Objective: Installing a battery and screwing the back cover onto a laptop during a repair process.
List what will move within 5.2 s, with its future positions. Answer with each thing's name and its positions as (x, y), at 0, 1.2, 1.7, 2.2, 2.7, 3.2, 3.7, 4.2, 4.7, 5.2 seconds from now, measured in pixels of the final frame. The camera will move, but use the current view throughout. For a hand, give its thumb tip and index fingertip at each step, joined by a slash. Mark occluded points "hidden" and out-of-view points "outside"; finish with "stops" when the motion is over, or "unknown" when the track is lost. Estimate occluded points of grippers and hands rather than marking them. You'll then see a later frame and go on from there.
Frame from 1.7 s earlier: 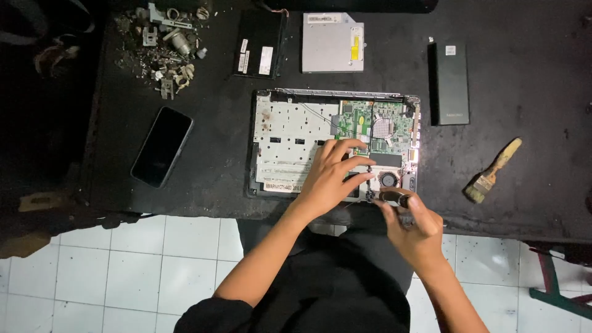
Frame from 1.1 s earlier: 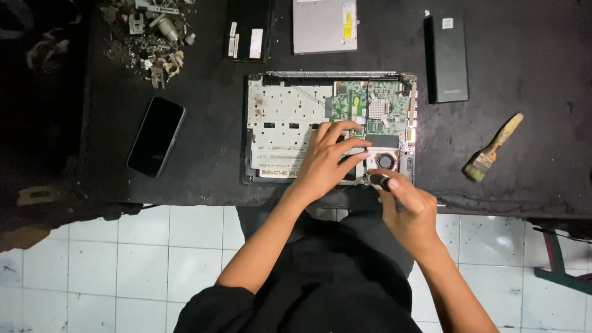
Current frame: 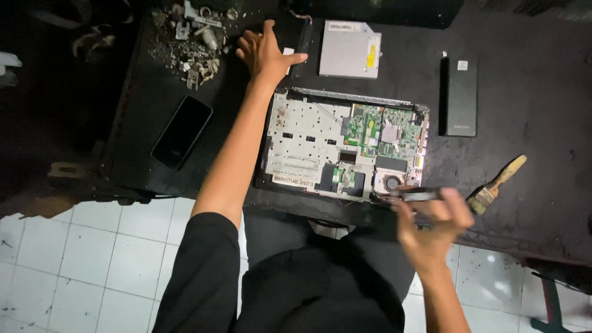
black and white screwdriver: (414, 195) (445, 169) (438, 167) stops
flat black laptop battery: (282, 44) (276, 115) (323, 180) (324, 155) (294, 155) (298, 156) (297, 156) (301, 155) stops
left hand: (305, 56)/(271, 24) (268, 135)/(257, 124) (323, 197)/(335, 193) (256, 169)/(258, 162) (274, 165)/(266, 146) (277, 164)/(270, 144) (278, 166)/(264, 143) (300, 169)/(302, 144) (305, 178)/(308, 152) (304, 177)/(308, 150)
right hand: (399, 197)/(446, 193) (436, 181)/(442, 166) (339, 223)/(354, 183) (363, 161)/(375, 140) (323, 155)/(333, 133) (321, 161)/(338, 137) (326, 160)/(334, 141) (342, 149)/(337, 136) (342, 153)/(340, 139) (352, 163)/(357, 154)

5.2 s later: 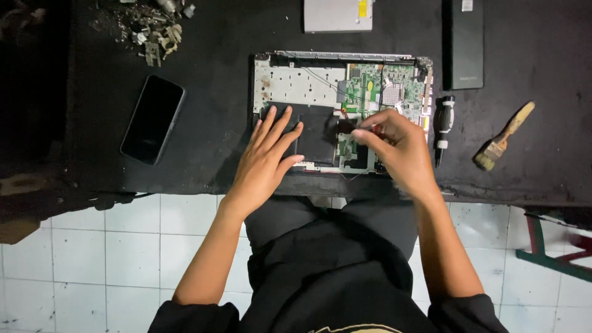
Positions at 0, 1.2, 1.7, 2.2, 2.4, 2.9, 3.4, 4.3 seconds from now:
left hand: (303, 157)/(304, 127) (335, 133)/(344, 113) (334, 132)/(345, 112) (334, 132)/(344, 113) (333, 132)/(344, 113) (334, 132)/(343, 113) (334, 131)/(343, 112) (344, 110)/(343, 109)
right hand: (357, 137)/(361, 126) (364, 112)/(375, 100) (359, 118)/(362, 112) (354, 113)/(358, 111) (354, 114)/(358, 113) (353, 114)/(357, 114) (352, 113)/(357, 113) (370, 111)/(365, 112)

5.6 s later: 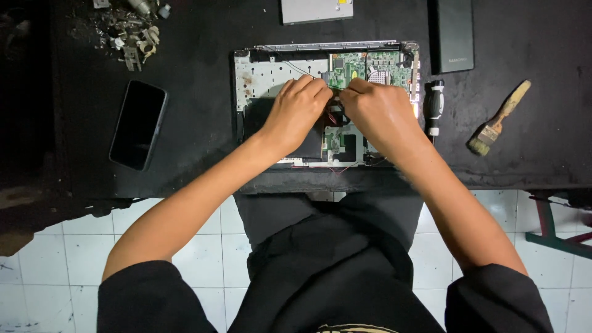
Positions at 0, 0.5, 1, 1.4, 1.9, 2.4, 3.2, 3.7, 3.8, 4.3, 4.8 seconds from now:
left hand: (326, 100)/(327, 98) (316, 173)/(316, 126) (322, 170)/(321, 127) (322, 170)/(323, 128) (321, 173)/(316, 127) (295, 152)/(287, 112) (294, 151)/(286, 113) stops
right hand: (352, 101)/(350, 102) (396, 199)/(396, 200) (375, 207)/(374, 207) (376, 206)/(374, 203) (378, 208)/(377, 205) (379, 208)/(375, 204) (381, 210)/(378, 206) (381, 205)/(377, 202) (378, 206)/(374, 202) (447, 193)/(441, 205) (489, 97)/(543, 101)

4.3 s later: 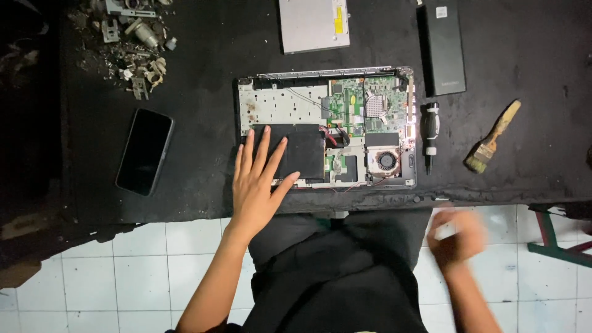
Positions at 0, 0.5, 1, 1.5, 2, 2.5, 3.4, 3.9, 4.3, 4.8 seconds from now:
wooden-handled paintbrush: (492, 138) (494, 129) (320, 166) (272, 119) (235, 78) (342, 58) (439, 185) (393, 211) (333, 207) (289, 136)
left hand: (296, 175)/(286, 138) (295, 174)/(284, 139) (263, 168)/(254, 139) (264, 170)/(233, 146) (259, 172)/(241, 164) (292, 147)/(285, 117) (297, 143)/(291, 117) (295, 144)/(288, 118) (285, 144)/(284, 116) (316, 157)/(316, 144)
right hand: (448, 212)/(443, 224) (482, 118)/(534, 121) (317, 169)/(317, 165) (270, 134)/(268, 122) (253, 83)/(225, 70) (341, 64)/(346, 45) (434, 178)/(445, 179) (399, 208)/(408, 213) (331, 208)/(339, 206) (281, 135)/(288, 132)

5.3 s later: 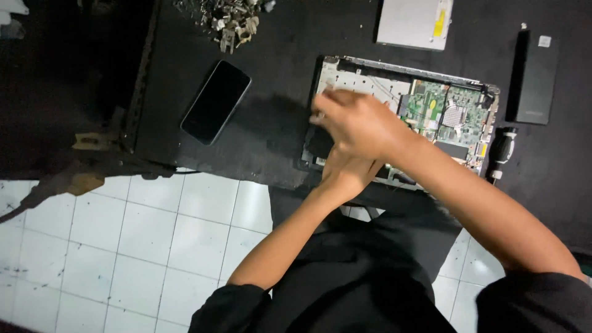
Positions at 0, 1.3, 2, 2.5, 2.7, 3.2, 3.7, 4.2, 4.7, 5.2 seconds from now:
wooden-handled paintbrush: (320, 111) (504, 57) (437, 68) (367, 67) (325, 75) (308, 101) (554, 126) (553, 143) stops
left hand: (387, 149)/(381, 146) (399, 148)/(405, 119) (400, 149)/(403, 121) (382, 144)/(380, 150) (382, 148)/(384, 150) (383, 148)/(375, 155) (394, 154)/(396, 117) outside outside outside
right hand: (325, 124)/(314, 104) (512, 66)/(525, 52) (441, 74)/(452, 72) (373, 77)/(381, 69) (328, 85)/(334, 72) (321, 109)/(309, 96) (583, 105)/outside (572, 212)/(585, 213) (423, 238)/(425, 233) (425, 239)/(430, 232)

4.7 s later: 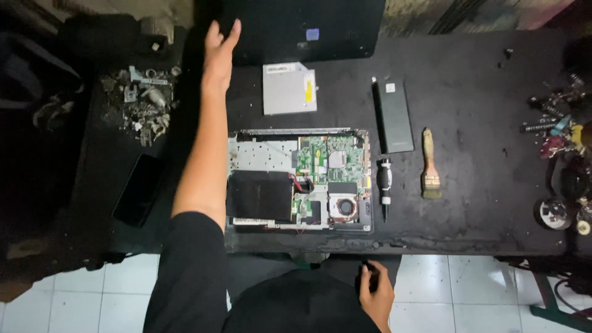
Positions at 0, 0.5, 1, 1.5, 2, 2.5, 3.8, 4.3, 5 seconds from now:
black laptop back cover: (298, 26) (303, 40) (241, 125) (186, 150) (195, 143) (203, 145) (204, 145) (195, 150) (199, 147)
left hand: (235, 28)/(215, 21) (221, 49)/(219, 37) (136, 169)/(141, 156) (110, 215)/(120, 200) (120, 218)/(128, 207) (128, 213)/(138, 199) (125, 222)/(132, 212) stops
right hand: (364, 269)/(368, 263) (365, 270)/(370, 261) (334, 242)/(329, 225) (314, 199)/(313, 198) (319, 190)/(322, 186) (327, 223)/(327, 217) (335, 190)/(332, 192) (334, 194)/(324, 194) (342, 192)/(320, 186)

